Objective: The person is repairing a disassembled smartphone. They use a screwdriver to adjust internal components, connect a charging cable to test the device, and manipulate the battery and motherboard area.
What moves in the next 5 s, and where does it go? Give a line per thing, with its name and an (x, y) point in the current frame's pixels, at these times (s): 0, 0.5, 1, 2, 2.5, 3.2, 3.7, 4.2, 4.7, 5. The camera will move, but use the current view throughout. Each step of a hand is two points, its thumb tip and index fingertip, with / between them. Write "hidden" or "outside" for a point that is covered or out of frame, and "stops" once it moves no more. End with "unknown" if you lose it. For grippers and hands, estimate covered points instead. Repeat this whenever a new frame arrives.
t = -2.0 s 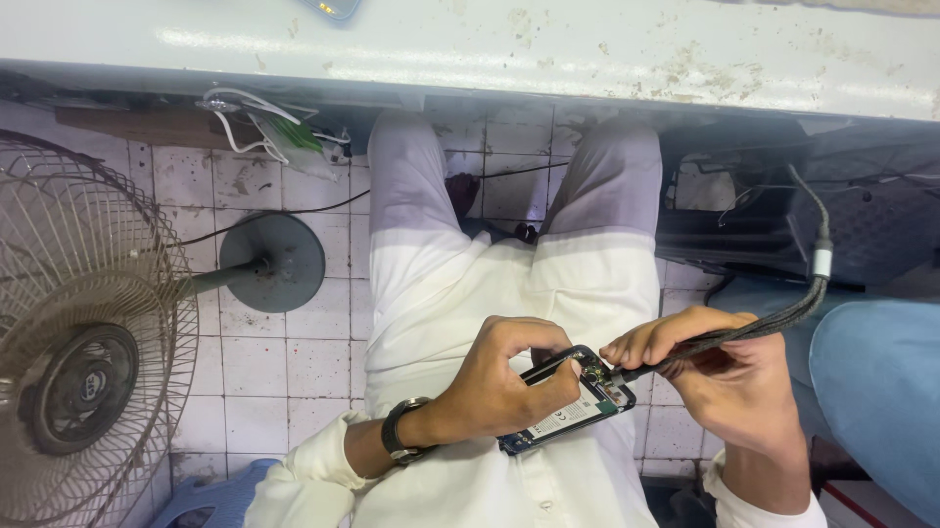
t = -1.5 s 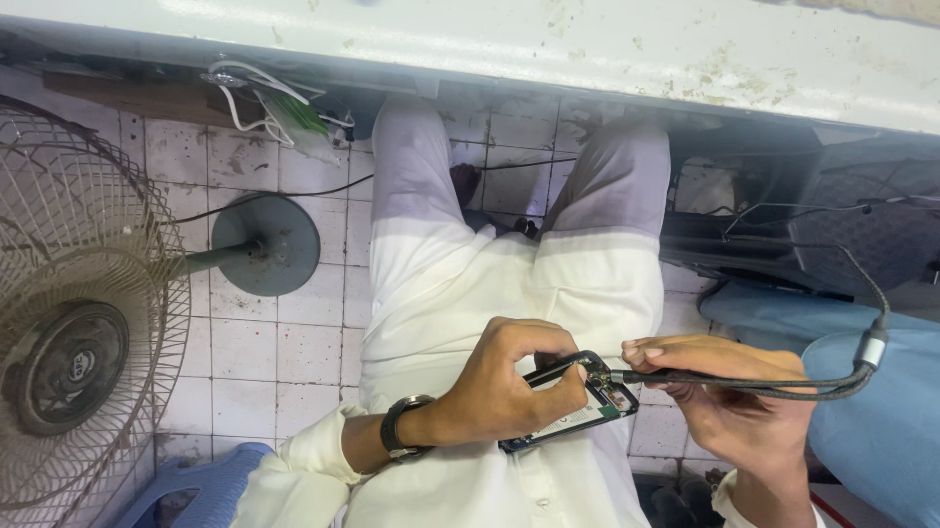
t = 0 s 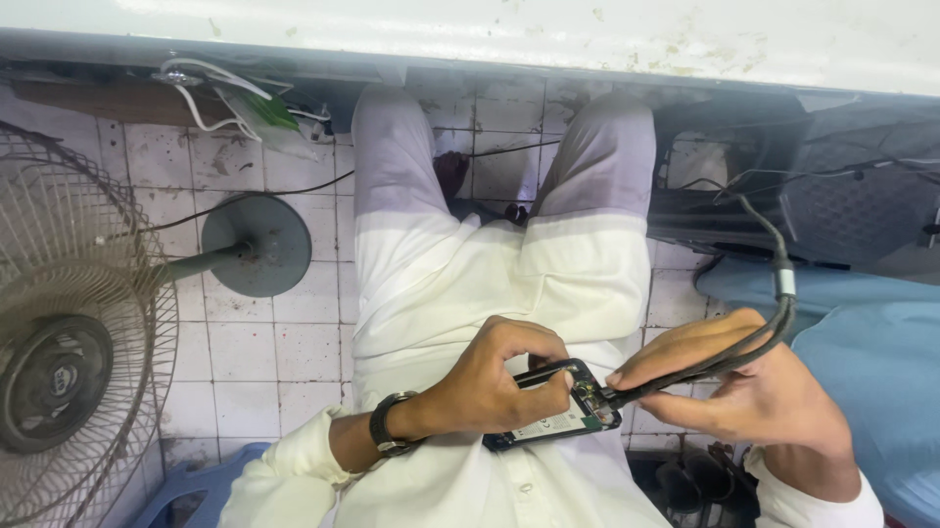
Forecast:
opened black smartphone: (555, 415) (543, 377) (559, 351) (563, 348) (557, 355) (583, 348) (579, 347) (579, 348) (577, 338) (530, 311)
braided multi-head charging cable: (783, 315) (735, 287) (703, 220) (743, 234) (742, 231) (740, 233) (759, 257) (775, 270) (774, 303) (801, 299)
left hand: (562, 384)/(556, 383) (544, 349)/(532, 347) (559, 308)/(544, 310) (585, 344)/(584, 332) (580, 350)/(585, 328) (578, 362)/(586, 332) (591, 347)/(592, 331) (599, 329)/(595, 318) outside/(786, 519) (900, 467)/(902, 439)
right hand: (647, 409)/(623, 379) (630, 371)/(615, 347) (606, 345)/(601, 280) (594, 343)/(605, 318) (593, 350)/(602, 319) (591, 354)/(609, 328) (609, 343)/(624, 339) (616, 338)/(625, 327) (638, 334)/(640, 314) (654, 335)/(673, 307)

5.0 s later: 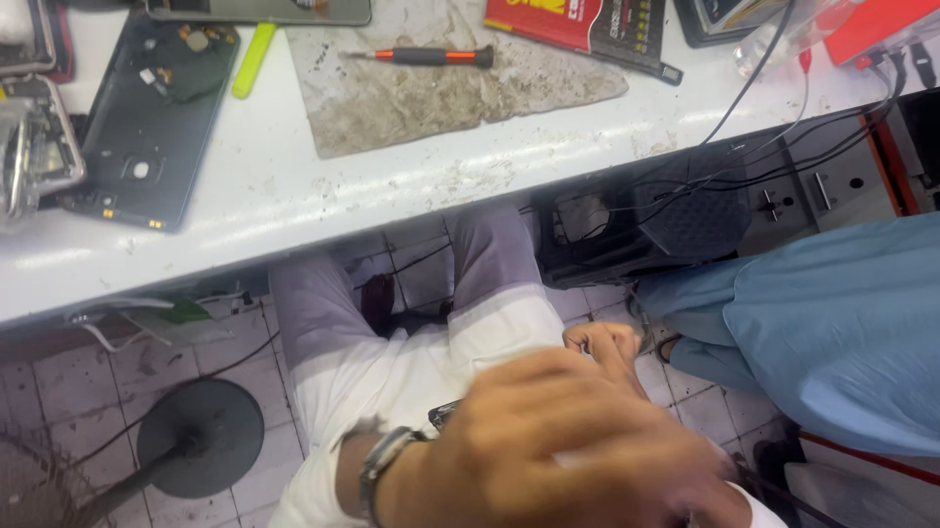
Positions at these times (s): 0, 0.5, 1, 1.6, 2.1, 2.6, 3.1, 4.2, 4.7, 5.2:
opened black smartphone: (444, 415) (546, 351) (515, 351) (504, 363) (495, 389) (526, 439) (615, 422) (650, 425) (660, 410) (650, 409)
braided multi-head charging cable: (640, 320) (639, 264) hidden hidden (634, 316) (701, 282) (729, 226) (760, 244) (756, 229) (737, 229)
left hand: (638, 463)/(641, 439) (472, 346)/(508, 334) (483, 326)/(477, 336) (465, 341)/(455, 351) (449, 379)/(437, 388) (495, 387)/(587, 424) (592, 352)/(696, 357) (665, 402)/(695, 380) (667, 400)/(706, 348) (651, 401)/(698, 363)
right hand: (552, 393)/(557, 363) (612, 330)/(611, 305) (583, 350)/(571, 337) (578, 357)/(564, 331) (581, 379)/(571, 343) (607, 396)/(576, 370) (661, 383)/(698, 360) (671, 398)/(697, 398) (654, 424)/(689, 425) (636, 433)/(671, 423)

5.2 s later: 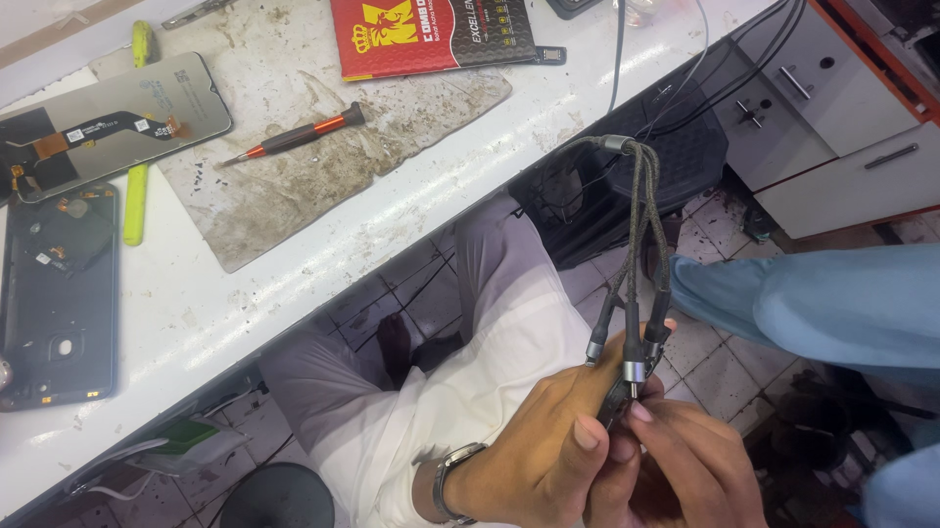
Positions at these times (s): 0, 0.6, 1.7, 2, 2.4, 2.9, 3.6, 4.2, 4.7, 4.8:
opened black smartphone: (614, 406) (620, 418) (630, 412) (631, 409) (630, 408) (629, 387) stops
braided multi-head charging cable: (643, 201) (649, 208) (657, 209) (661, 208) (662, 210) (666, 190) (661, 196) stops
left hand: (584, 417)/(655, 342) (599, 435)/(645, 364) (609, 441)/(652, 356) (606, 433)/(645, 332) (602, 438)/(647, 342) (601, 407)/(634, 315) (595, 416)/(633, 326) stops
right hand: (614, 427)/(644, 410) (625, 433)/(648, 426) (628, 455)/(656, 426) (630, 449)/(662, 429) (632, 452)/(662, 424) (644, 422)/(646, 390) (639, 406)/(658, 394) (642, 411)/(660, 402) (637, 413)/(658, 398) (634, 415)/(659, 396)

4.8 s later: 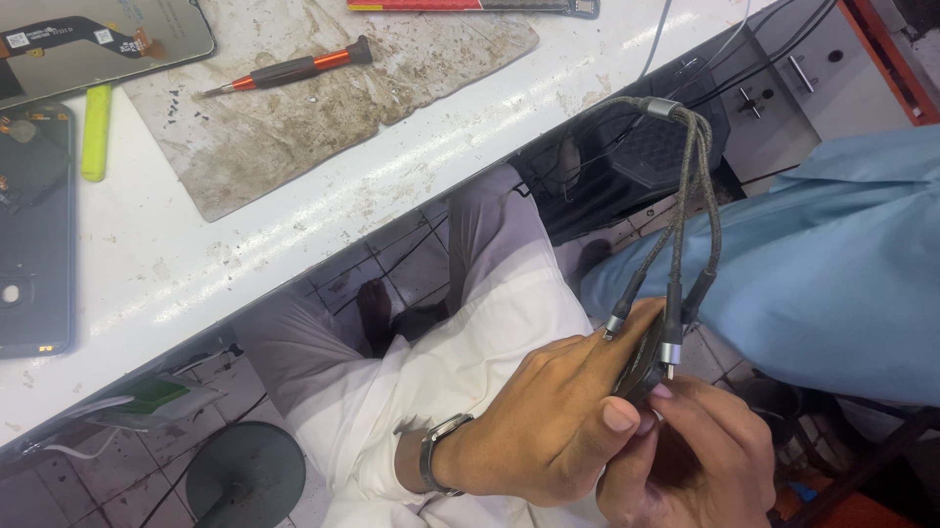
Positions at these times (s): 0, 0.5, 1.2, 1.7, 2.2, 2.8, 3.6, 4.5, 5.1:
opened black smartphone: (639, 373) (638, 372) (637, 370) (634, 371) (635, 373) (630, 370) (628, 370) (627, 370) (617, 378)
left hand: (621, 401)/(645, 309) (618, 400)/(645, 310) (613, 395)/(643, 306) (616, 398)/(640, 299) (611, 401)/(635, 311) (610, 397)/(635, 307) (609, 394)/(634, 302) (599, 398)/(630, 310) (610, 400)/(636, 313)
right hand: (643, 401)/(670, 383) (636, 407)/(670, 382) (632, 405)/(664, 380) (643, 403)/(666, 385) (639, 404)/(657, 390) (624, 401)/(662, 386) (632, 402)/(660, 384) (646, 394)/(651, 383) (648, 390)/(650, 381)

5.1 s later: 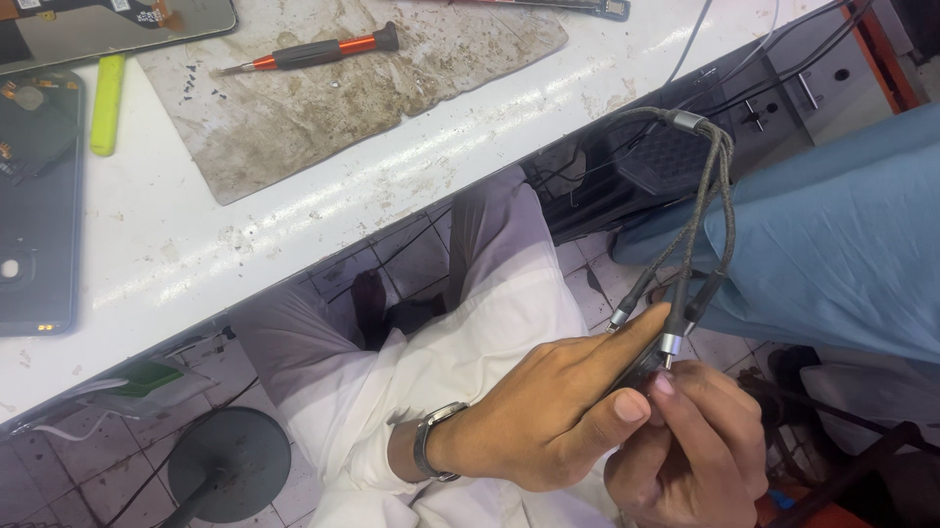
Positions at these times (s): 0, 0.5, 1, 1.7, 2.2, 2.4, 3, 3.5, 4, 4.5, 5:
opened black smartphone: (634, 377) (634, 377) (635, 378) (636, 377) (628, 331) (629, 328) (627, 409) (632, 416) (599, 369) (604, 387) (612, 371)
braided multi-head charging cable: (717, 183) (714, 180) (715, 179) (714, 179) (682, 164) (679, 171) (704, 206) (716, 200) (657, 184) (641, 181) (626, 176)
left hand: (637, 400)/(655, 311) (631, 409)/(653, 313) (632, 412)/(654, 311) (637, 409)/(655, 309) (617, 341)/(651, 284) (630, 343)/(655, 290) (640, 467)/(660, 320) (632, 480)/(661, 324) (589, 405)/(645, 344) (564, 402)/(627, 373) (607, 356)/(642, 338)
right hand: (662, 390)/(666, 381) (634, 404)/(663, 388) (638, 403)/(662, 387) (642, 397)/(661, 384) (640, 352)/(658, 349) (634, 343)/(655, 341) (639, 397)/(648, 402) (641, 406)/(645, 418) (602, 379)/(614, 363) (604, 455)/(619, 327) (540, 459)/(618, 308)

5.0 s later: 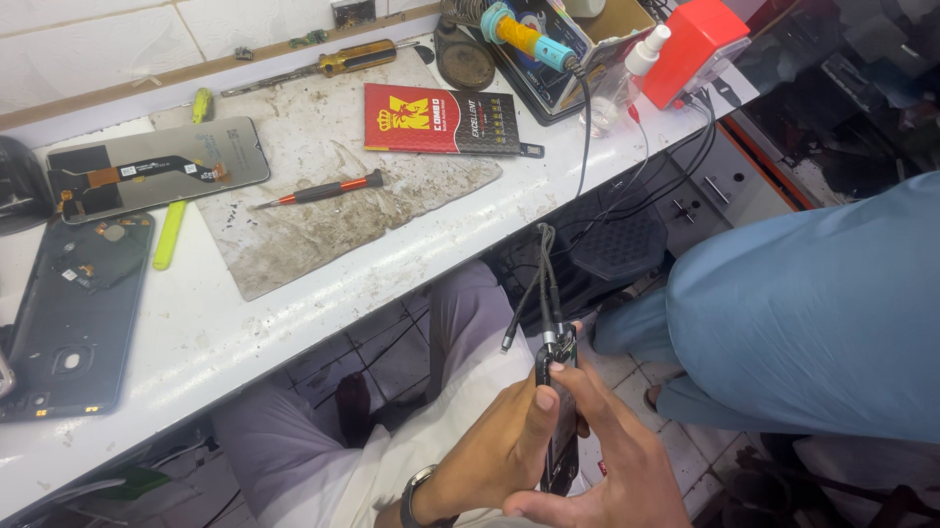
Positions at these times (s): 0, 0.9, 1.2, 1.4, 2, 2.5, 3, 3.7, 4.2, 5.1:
opened black smartphone: (560, 415) (588, 418) (590, 420) (594, 415) (598, 411) (599, 408) (599, 411) (573, 429) stops
braided multi-head charging cable: (545, 268) (541, 275) (534, 280) (541, 272) (546, 274) (548, 284) (557, 274) (574, 274) (584, 287) (588, 289)
left hand: (543, 392)/(581, 389) (579, 436)/(595, 416) (576, 427)/(587, 373) (562, 413)/(576, 407) (573, 405)/(578, 409) (566, 369)/(578, 368) (561, 383)/(572, 383) (559, 386)/(562, 385) (567, 398)/(566, 397) (564, 399)/(558, 401)
right hand: (513, 502)/(562, 368) (550, 479)/(566, 409) (555, 470)/(567, 399) (561, 461)/(569, 391) (567, 462)/(571, 378) (571, 456)/(573, 357) (566, 447)/(573, 380) (581, 407)/(596, 341) (567, 402)/(568, 381) (563, 394)/(569, 377)

